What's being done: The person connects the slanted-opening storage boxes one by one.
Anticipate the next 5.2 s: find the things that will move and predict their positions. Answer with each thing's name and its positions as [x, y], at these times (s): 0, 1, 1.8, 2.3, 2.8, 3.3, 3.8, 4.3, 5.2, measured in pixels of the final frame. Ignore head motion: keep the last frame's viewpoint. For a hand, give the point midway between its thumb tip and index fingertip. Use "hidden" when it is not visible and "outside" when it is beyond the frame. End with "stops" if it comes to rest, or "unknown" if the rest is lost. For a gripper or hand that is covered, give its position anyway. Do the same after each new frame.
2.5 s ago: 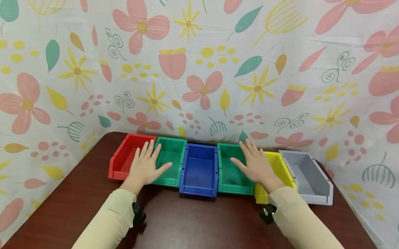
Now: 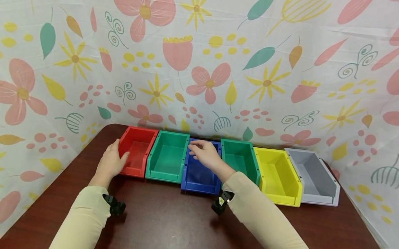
green storage bin: [168, 156] [163, 155] [165, 152] [165, 150] [164, 149] [161, 145] stops
left hand: [129, 146] [120, 149] [122, 141] stops
right hand: [196, 144] [185, 143] [189, 142] [190, 140] [190, 140] [184, 136] [180, 132] [150, 136] [150, 138]

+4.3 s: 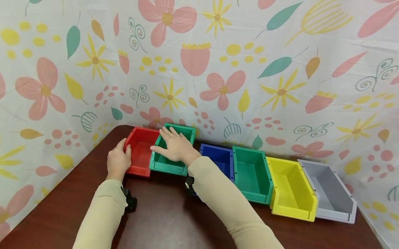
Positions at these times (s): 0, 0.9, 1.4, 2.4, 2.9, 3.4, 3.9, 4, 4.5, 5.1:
green storage bin: [173, 149] [173, 149] [173, 151] [173, 153] [173, 156] [172, 157] stops
left hand: [133, 142] [133, 142] [133, 142] [133, 142] [133, 142] [133, 141] [133, 142] [132, 143] [156, 135] [168, 142]

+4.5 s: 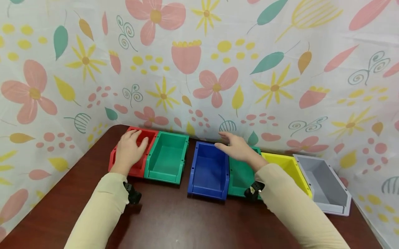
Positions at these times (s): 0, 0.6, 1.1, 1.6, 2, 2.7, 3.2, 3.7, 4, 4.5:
blue storage bin: [209, 170] [209, 170] [209, 170] [200, 166] [199, 163] [201, 159] [203, 157] stops
left hand: [150, 135] [162, 141] stops
right hand: [223, 138] [235, 150] [234, 153] [227, 152] [221, 149] [226, 146] [228, 146] [227, 146] [227, 143] [224, 141]

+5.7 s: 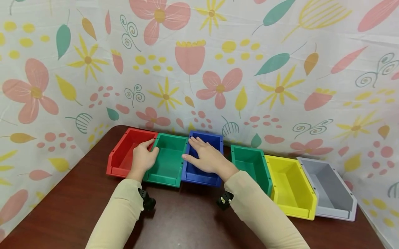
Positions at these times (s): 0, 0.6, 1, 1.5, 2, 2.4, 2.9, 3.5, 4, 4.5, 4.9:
green storage bin: [166, 160] [166, 160] [166, 159] [166, 160] [167, 159] [167, 160] [165, 159] [163, 159] [160, 155] stops
blue storage bin: [203, 158] [203, 160] [202, 161] [202, 163] [201, 164] [202, 165] [200, 165] [196, 165] stops
left hand: [161, 142] [161, 142] [162, 142] [161, 141] [161, 141] [162, 142] [160, 142] [159, 143] [191, 152] [186, 152] [185, 151]

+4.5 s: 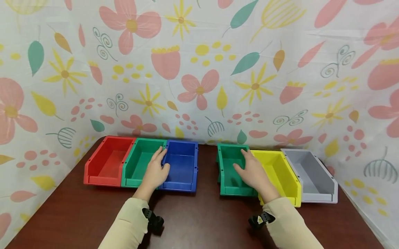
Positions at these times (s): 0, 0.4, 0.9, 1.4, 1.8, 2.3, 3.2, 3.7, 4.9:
green storage bin: [237, 169] [237, 169] [237, 169] [237, 169] [237, 169] [234, 165] [227, 163] [222, 163] [220, 159]

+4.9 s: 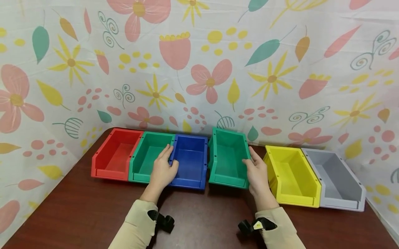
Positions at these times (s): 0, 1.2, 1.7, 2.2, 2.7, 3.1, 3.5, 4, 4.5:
right hand: [254, 151] [257, 149] [251, 149] [227, 148] [219, 148] [219, 149] unknown

